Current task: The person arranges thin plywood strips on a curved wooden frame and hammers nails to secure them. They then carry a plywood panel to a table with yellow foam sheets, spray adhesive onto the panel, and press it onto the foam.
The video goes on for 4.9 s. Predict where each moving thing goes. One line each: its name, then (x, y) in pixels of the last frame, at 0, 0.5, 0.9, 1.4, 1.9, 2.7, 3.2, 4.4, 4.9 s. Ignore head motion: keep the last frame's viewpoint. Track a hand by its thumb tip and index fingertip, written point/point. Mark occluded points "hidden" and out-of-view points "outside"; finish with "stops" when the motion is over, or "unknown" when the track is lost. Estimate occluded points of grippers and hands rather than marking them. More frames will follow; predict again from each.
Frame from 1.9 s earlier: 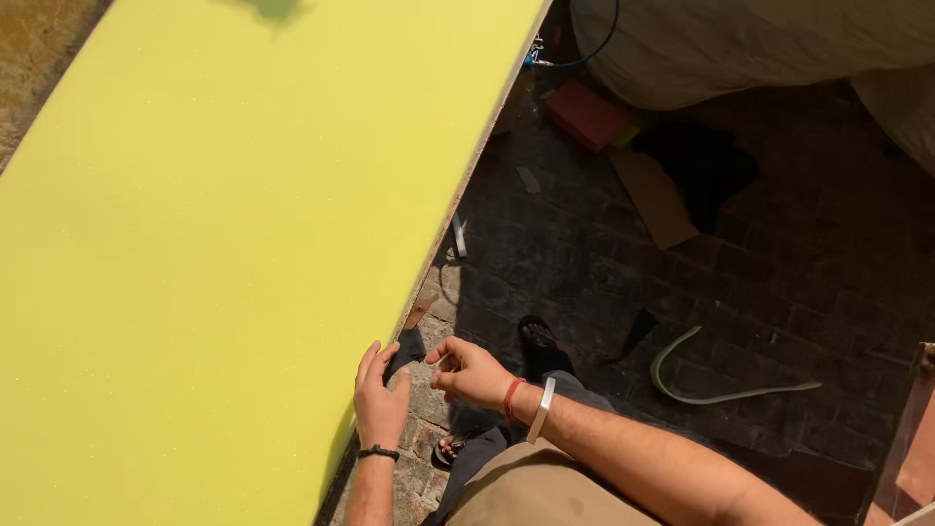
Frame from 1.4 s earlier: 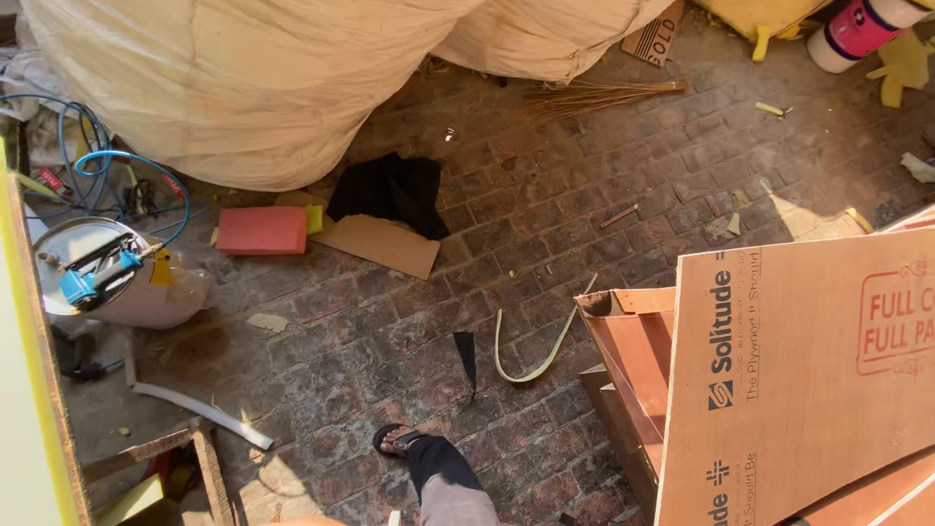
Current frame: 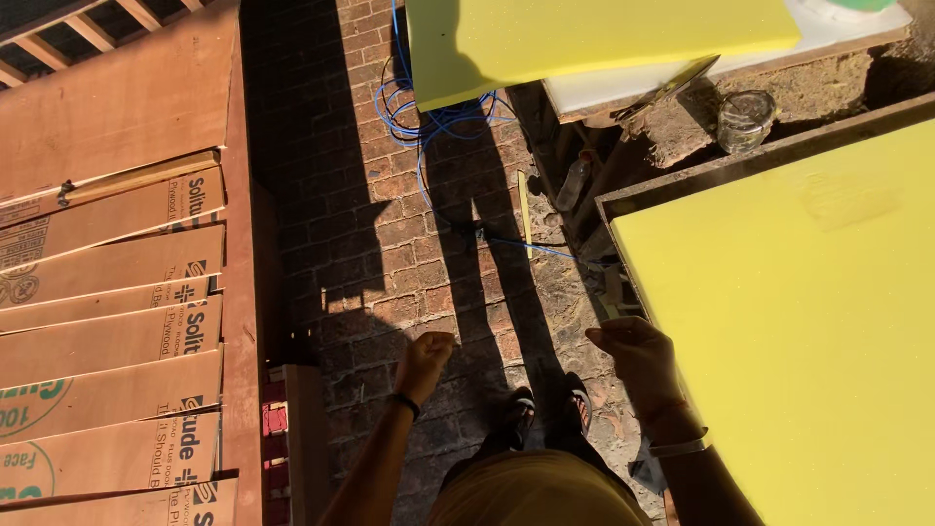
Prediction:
printed plywood panel with a curved edge: outside outside outside outside outside (690, 361) outside outside outside
metal spray gun with cup: (742, 123) (742, 123) (742, 123) (742, 123) (742, 123) (742, 123) (742, 123) (742, 123) (741, 204)
left hand: (450, 341)/(453, 335) (431, 341)/(426, 331) outside outside outside (536, 483)/(515, 482) outside (707, 275)/(715, 240) (756, 222)/(790, 155)
right hand: (603, 327)/(605, 335) (528, 256)/(526, 262) (364, 364)/(363, 365) outside outside outside outside (800, 399)/(808, 390) (754, 306)/(760, 305)

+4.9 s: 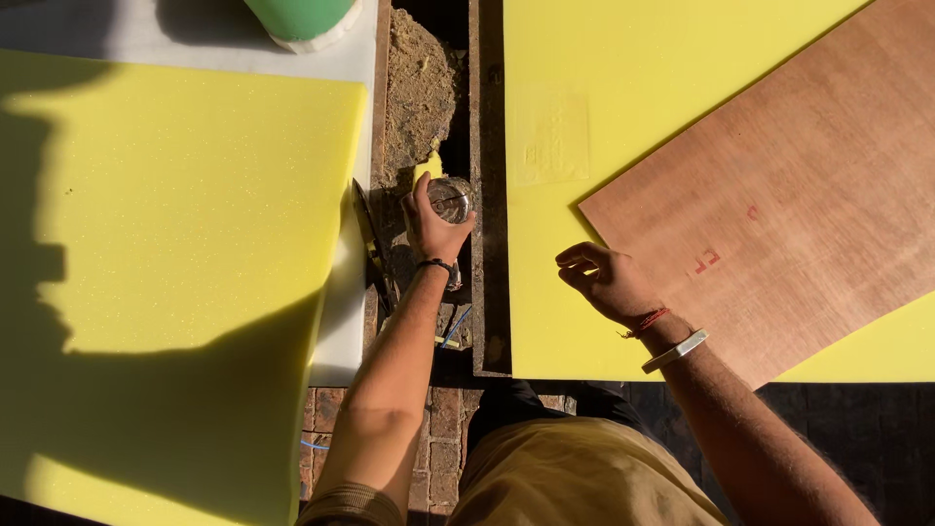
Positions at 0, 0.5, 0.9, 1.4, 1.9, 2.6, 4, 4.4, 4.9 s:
metal spray gun with cup: (449, 202) (426, 145) (836, 145) outside outside outside outside outside outside
blue air hose: (453, 324) (452, 316) (587, 350) (757, 361) (813, 315) (896, 410) (748, 418) (803, 463) (887, 397)
left hand: (474, 211)/(421, 166) (461, 174)/(378, 48) (680, 270)/(653, 155) (602, 364)/(590, 377) (614, 341)/(599, 363) (695, 350)/(673, 356) (604, 351)/(587, 344) (692, 363)/(671, 347) (705, 333)/(687, 327)
right hand: (562, 274)/(560, 260) (444, 276)/(490, 209) (712, 192)/(722, 186) outside outside outside outside outside outside

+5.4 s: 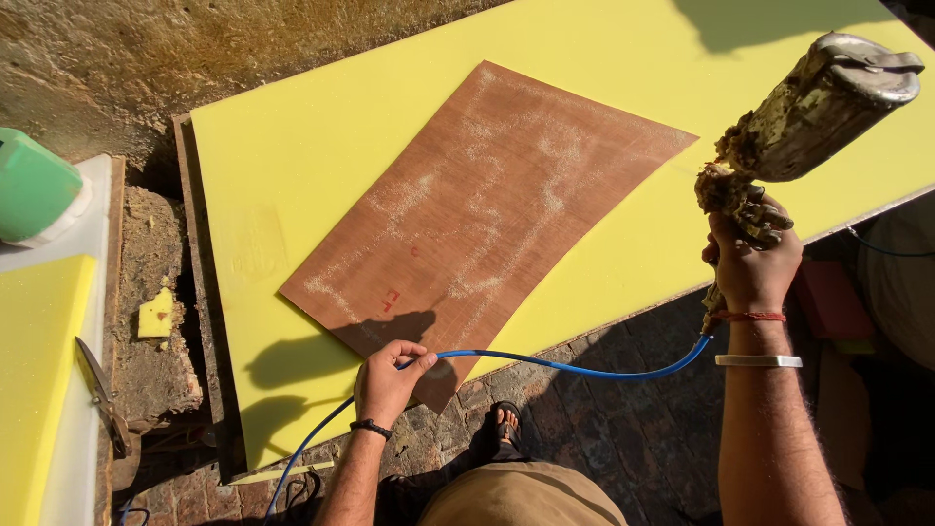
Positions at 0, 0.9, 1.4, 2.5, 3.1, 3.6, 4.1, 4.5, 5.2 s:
metal spray gun with cup: (782, 146) (558, 257) (372, 229) (573, 108) (668, 160) (803, 106) (594, 170) (405, 348) (171, 281)
blue air hose: (555, 367) (523, 471) (394, 433) (467, 354) (546, 390) (571, 357) (502, 396) outside (174, 519)
left hand: (434, 357)/(421, 356) (400, 409)/(382, 396) (325, 430)/(311, 428) (383, 369)/(373, 367) (432, 364)/(422, 353) (434, 365)/(426, 359) (395, 400)/(385, 393) (365, 466)/(355, 446) (229, 482)/(228, 467)
right hand: (714, 211)/(735, 191) (593, 319)/(594, 313) (452, 281)/(455, 252) (573, 193)/(581, 167) (655, 252)/(659, 234) (733, 191)/(742, 184) (600, 247)/(610, 223) (520, 371)/(522, 363) (299, 308)/(323, 292)

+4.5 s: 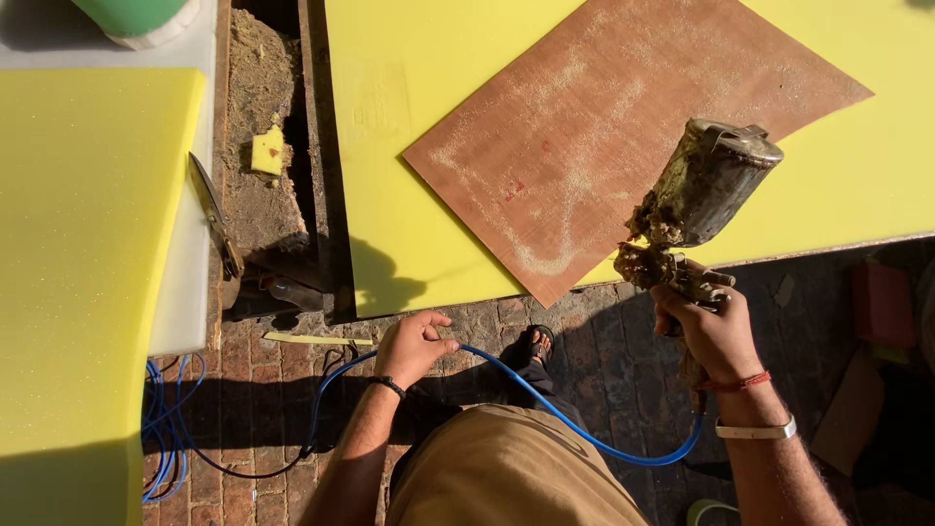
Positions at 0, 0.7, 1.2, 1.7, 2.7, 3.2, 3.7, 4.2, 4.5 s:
printed plywood panel with a curved edge: (614, 129) (614, 129) (614, 129) (614, 129) (614, 129) (628, 85) (651, 100) (540, 38) (511, 118)
metal spray gun with cup: (698, 212) (420, 112) (292, 124) (261, 137) (245, 122) stops
blue air hose: (562, 418) (344, 340) (279, 301) (177, 404) stops
left hand: (455, 347)/(446, 327) (323, 333)/(319, 320) (265, 341)/(266, 336) (281, 305)/(282, 297) (513, 342)/(515, 325) (580, 248)/(589, 241) (695, 260)/(689, 236) outside (337, 145)/(324, 121)
right hand: (658, 288)/(657, 282) (424, 181)/(444, 172) (301, 186)/(327, 157) (304, 211)/(324, 169) (576, 312)/(558, 311) (597, 263)/(587, 244) (627, 182)/(595, 173) (590, 108)/(553, 118) (665, 181)/(614, 187)

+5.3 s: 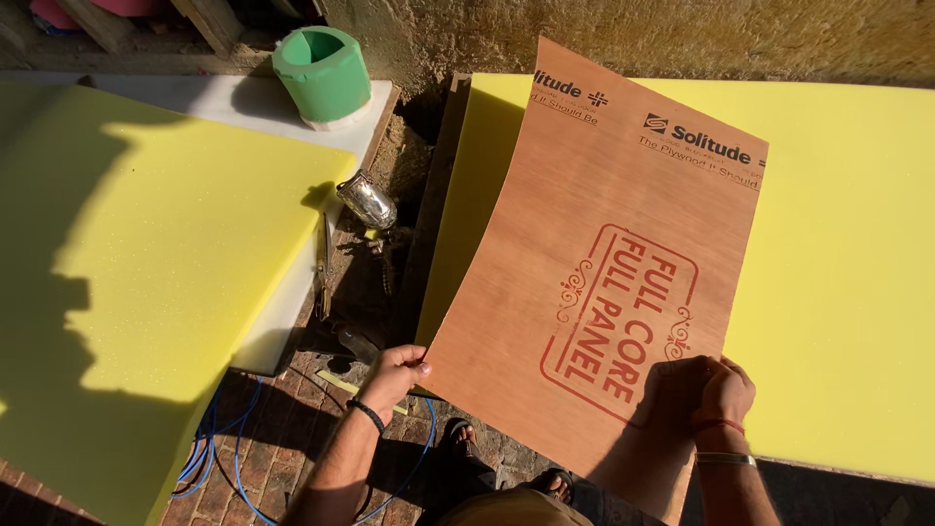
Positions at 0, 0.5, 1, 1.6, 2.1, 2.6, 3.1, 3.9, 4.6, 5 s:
printed plywood panel with a curved edge: (614, 270) (594, 266) (599, 262) (590, 260) (593, 263) (590, 265) (575, 311) (578, 255) (617, 266) (617, 266)
left hand: (430, 366)/(434, 356) (462, 385)/(458, 369) (478, 410)/(466, 371) (464, 402)/(464, 366) (463, 398)/(464, 365) (464, 402)/(462, 371) (464, 411)/(457, 371) (469, 408)/(460, 392) (467, 296)/(468, 292) (484, 205)/(475, 193)
right hand: (714, 355)/(717, 349) (702, 301)/(705, 297) (703, 302)/(708, 297) (697, 298)/(701, 289) (696, 300)/(700, 291) (695, 298)/(696, 286) (686, 304)/(687, 291) (592, 317)/(592, 295) (562, 332)/(565, 306) (547, 223)/(557, 212)

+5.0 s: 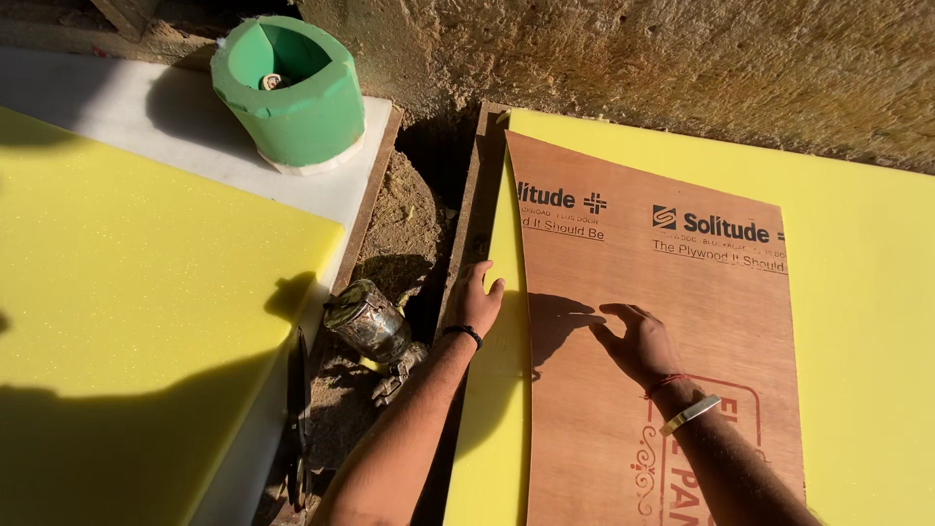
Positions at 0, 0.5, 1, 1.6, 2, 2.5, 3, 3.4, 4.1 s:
printed plywood panel with a curved edge: (657, 343) (672, 307) (680, 286) (688, 276) (669, 297) (641, 331) stops
large yellow foam sheet: (833, 336) (709, 250) (720, 239) (704, 219) (684, 288) stops
left hand: (503, 274)/(491, 256) (519, 199)/(507, 203) (522, 187)/(524, 203) (508, 186)/(506, 200) (508, 185)/(503, 200) (531, 286)/(526, 260) (479, 430)/(475, 406) (414, 486)/(413, 469) outside
right hand: (592, 323)/(602, 305) (514, 187)/(546, 144) (535, 157)/(561, 113) (538, 153)/(566, 105) (520, 185)/(543, 144) (519, 194)/(549, 166) (559, 383)/(561, 363) (578, 429)/(574, 410) outside

